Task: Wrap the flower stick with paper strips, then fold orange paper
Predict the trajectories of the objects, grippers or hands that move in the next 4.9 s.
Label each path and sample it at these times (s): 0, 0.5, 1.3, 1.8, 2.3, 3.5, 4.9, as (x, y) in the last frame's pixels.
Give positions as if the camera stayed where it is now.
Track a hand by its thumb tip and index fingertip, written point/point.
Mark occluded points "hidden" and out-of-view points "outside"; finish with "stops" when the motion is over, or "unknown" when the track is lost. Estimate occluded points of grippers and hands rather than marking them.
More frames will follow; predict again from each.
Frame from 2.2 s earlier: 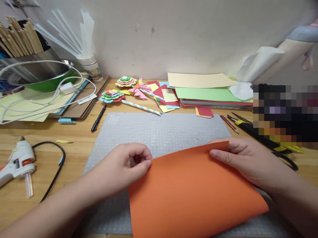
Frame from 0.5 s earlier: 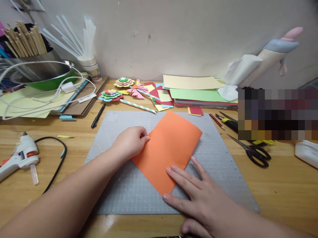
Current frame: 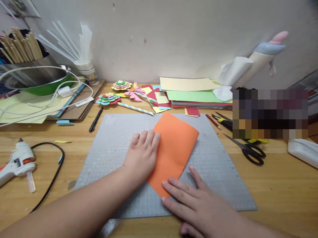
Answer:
orange paper sheet: (170, 151) (169, 154) (168, 156) (170, 160) (173, 132) (155, 167) (162, 138)
left hand: (152, 146)/(158, 136) (150, 146)/(157, 137) (148, 144)/(155, 140) (151, 144)/(155, 144) (151, 157)/(160, 152) (136, 124)/(136, 120) (134, 124)/(139, 125)
right hand: (181, 232)/(161, 203) (194, 173)/(184, 155) (195, 142)/(192, 128) (187, 135)/(187, 134) (210, 114)/(201, 111) (174, 147)/(169, 147) (187, 129)/(182, 124)

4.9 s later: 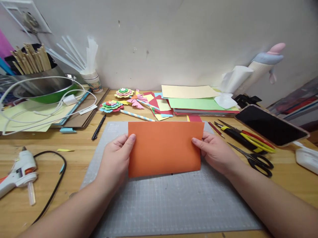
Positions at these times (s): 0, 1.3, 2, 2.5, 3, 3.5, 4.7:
orange paper sheet: (165, 148) (173, 163) (172, 161) (173, 164) stops
left hand: (138, 134)/(142, 134) (144, 145)/(138, 144) (146, 146)/(139, 143) (146, 146)/(140, 143) (146, 146)/(140, 143) (146, 146)/(140, 143) (163, 170)/(164, 166)
right hand: (191, 139)/(186, 133) (187, 146)/(180, 142) (148, 220)/(135, 194) outside/(140, 208) (161, 226)/(149, 206) (197, 205)/(189, 192) (189, 198)/(178, 197)

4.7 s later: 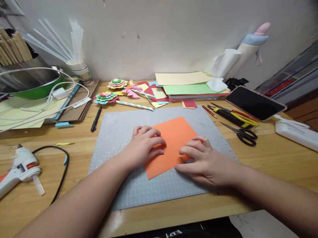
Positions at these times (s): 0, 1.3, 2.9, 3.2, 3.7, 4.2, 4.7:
orange paper sheet: (171, 145) (170, 140) (168, 145) (168, 148) (169, 148) (170, 151) (171, 162)
left hand: (164, 150)/(165, 147) (177, 165)/(184, 163) (144, 145)/(134, 130) (145, 141)/(135, 135) (147, 147)/(134, 140) (174, 185)/(170, 190) (176, 165)/(171, 141)
right hand: (188, 169)/(179, 171) (210, 159)/(198, 154) (196, 142)/(189, 139) (190, 140)/(184, 131) (188, 138)/(183, 128) (214, 115)/(193, 111) (193, 129)/(193, 114)

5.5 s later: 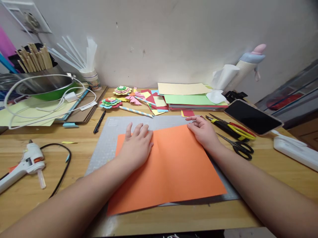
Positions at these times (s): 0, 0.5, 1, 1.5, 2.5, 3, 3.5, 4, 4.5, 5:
orange paper sheet: (164, 167) (162, 161) (161, 162) (160, 161) (160, 160) (158, 161) (149, 161) (138, 161) stops
orange paper half sheet: hidden hidden hidden hidden hidden hidden (185, 162) (209, 133) (185, 93) (185, 95)
left hand: (151, 141)/(151, 134) (153, 136)/(154, 132) (153, 137)/(155, 128) (153, 137)/(155, 128) (152, 145)/(149, 132) (148, 153)/(149, 139) (148, 154)/(149, 139) (148, 154)/(150, 139) (148, 155)/(149, 140) (144, 149)/(142, 137)
right hand: (188, 125)/(186, 121) (189, 125)/(188, 121) (189, 129)/(189, 123) (190, 129)/(192, 122) (200, 136)/(201, 131) (200, 158)/(202, 148) (206, 177)/(207, 163) (236, 146)/(232, 140) (188, 100)/(190, 93) (161, 124)/(161, 119)

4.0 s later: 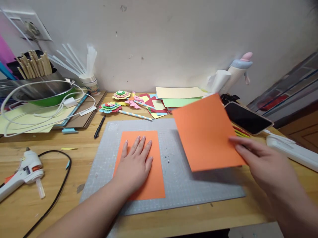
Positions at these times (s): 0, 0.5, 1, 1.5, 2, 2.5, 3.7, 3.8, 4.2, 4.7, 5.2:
orange paper sheet: (141, 164) (141, 164) (141, 164) (173, 165) (166, 145) (183, 156) (178, 154) (178, 153) (179, 153) (178, 153) (176, 153)
orange paper half sheet: (208, 134) (183, 96) stops
left hand: (150, 157)/(151, 142) (150, 158)/(151, 143) (146, 152)/(143, 140) (132, 137)/(130, 125) (139, 158)/(150, 141) (156, 172)/(157, 172) (148, 180)/(152, 164) (148, 180)/(154, 163) (148, 181)/(154, 165) (149, 183)/(153, 167) (149, 183)/(153, 168)
right hand: (234, 146)/(230, 140) (186, 103)/(188, 96) (162, 126)/(162, 122) (171, 143)/(166, 145) (161, 167)/(149, 143) (185, 179)/(173, 178) (174, 144)/(181, 147) (174, 143)/(181, 147) (174, 139)/(179, 142) (181, 156)/(194, 160) (177, 148)/(184, 152)

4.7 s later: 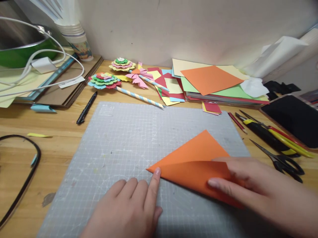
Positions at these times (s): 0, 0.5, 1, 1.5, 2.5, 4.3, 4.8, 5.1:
orange paper sheet: (198, 165) (192, 163) (193, 162) (193, 162) (194, 163) (202, 158) stops
left hand: (149, 201)/(157, 176) (149, 202)/(156, 178) (147, 199)/(153, 173) (147, 201)/(151, 176) (146, 198)/(150, 177) stops
right hand: (206, 176)/(223, 181) (194, 154)/(206, 163) (195, 151)/(207, 160) (197, 152)/(209, 162) (195, 150)/(209, 162) (191, 182)/(161, 173) (194, 182)/(161, 171) (195, 181)/(161, 171)

